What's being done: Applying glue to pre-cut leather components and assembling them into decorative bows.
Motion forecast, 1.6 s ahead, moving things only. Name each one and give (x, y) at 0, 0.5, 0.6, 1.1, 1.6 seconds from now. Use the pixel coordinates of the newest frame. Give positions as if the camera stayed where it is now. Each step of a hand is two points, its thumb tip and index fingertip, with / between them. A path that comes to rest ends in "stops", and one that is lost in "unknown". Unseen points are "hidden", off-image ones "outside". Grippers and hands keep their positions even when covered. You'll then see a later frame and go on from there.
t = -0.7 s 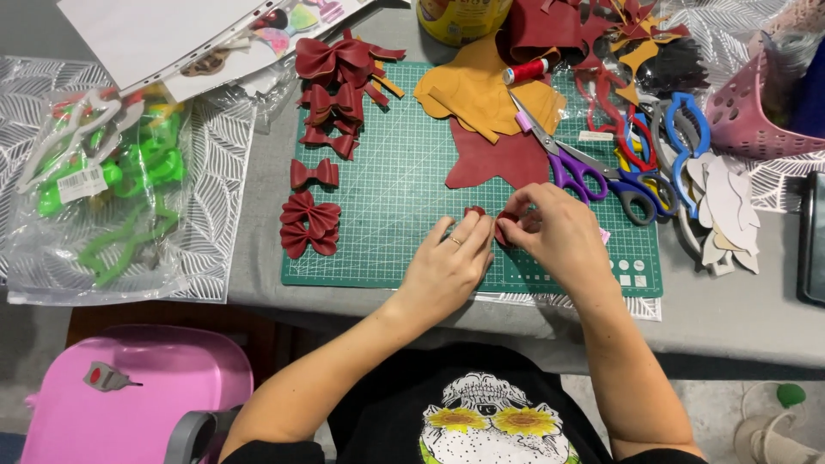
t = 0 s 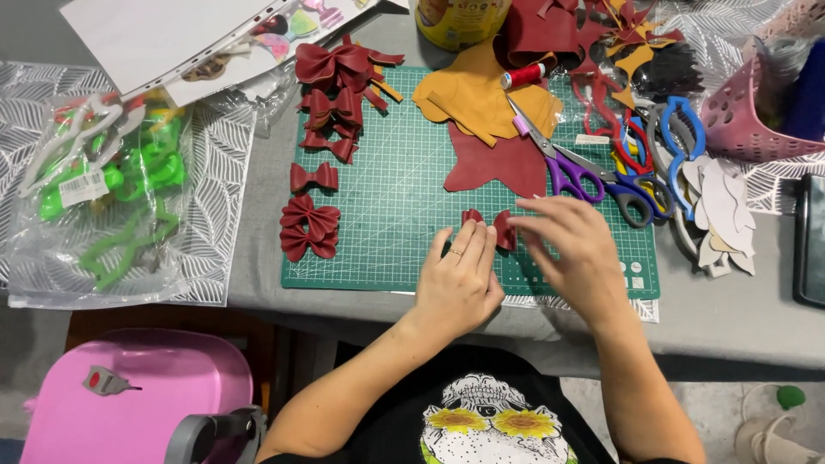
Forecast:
left hand: (492, 274)/(494, 230) (496, 272)/(494, 232) (498, 271)/(494, 232) (491, 249)/(496, 233) (477, 241)/(480, 239)
right hand: (521, 230)/(509, 220) (516, 250)/(497, 234) (517, 249)/(496, 233) (528, 197)/(513, 189) (475, 124)/(480, 115)

